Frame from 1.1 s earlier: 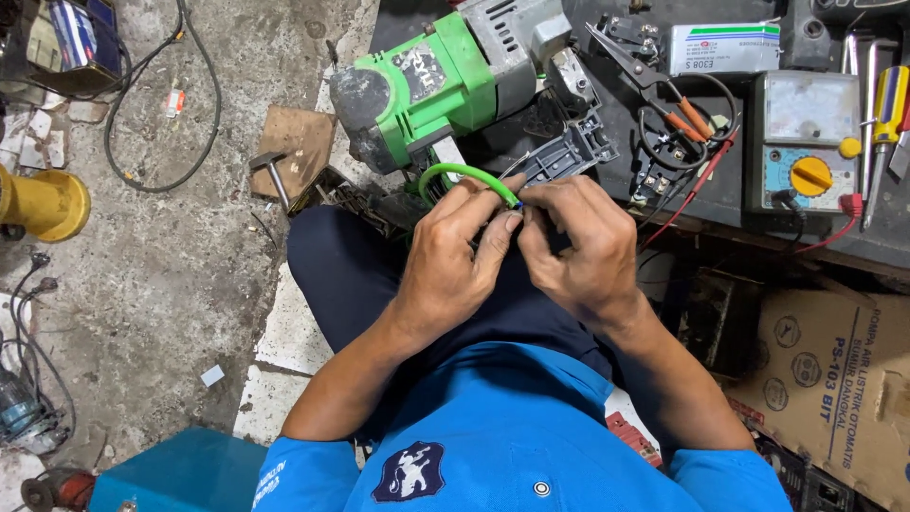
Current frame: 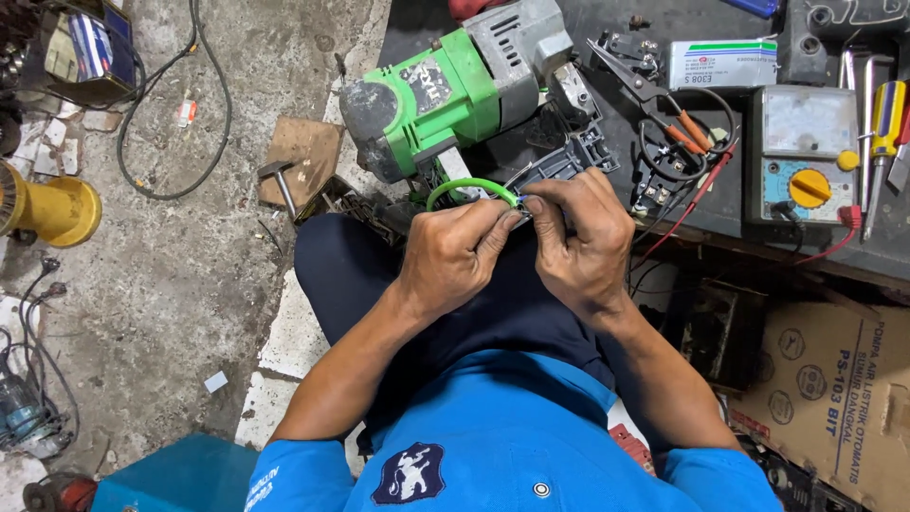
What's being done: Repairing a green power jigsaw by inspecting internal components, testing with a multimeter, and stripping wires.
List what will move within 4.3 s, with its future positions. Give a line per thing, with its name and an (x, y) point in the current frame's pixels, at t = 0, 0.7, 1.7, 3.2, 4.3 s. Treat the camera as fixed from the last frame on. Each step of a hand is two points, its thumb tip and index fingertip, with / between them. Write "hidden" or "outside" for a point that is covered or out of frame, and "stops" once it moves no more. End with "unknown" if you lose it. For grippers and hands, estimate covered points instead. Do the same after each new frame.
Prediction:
green power cord with blue and brown wire ends: (493, 188) (487, 186) (497, 197) (489, 195) (532, 217)
left hand: (512, 210)/(509, 225) (499, 215)/(504, 215) (497, 188)/(500, 186) (522, 196)/(511, 170) (509, 213)/(531, 201)
right hand: (531, 191)/(523, 188) (526, 182)/(517, 175) (516, 205)/(530, 192) (501, 194)/(497, 199) (589, 230)/(589, 171)

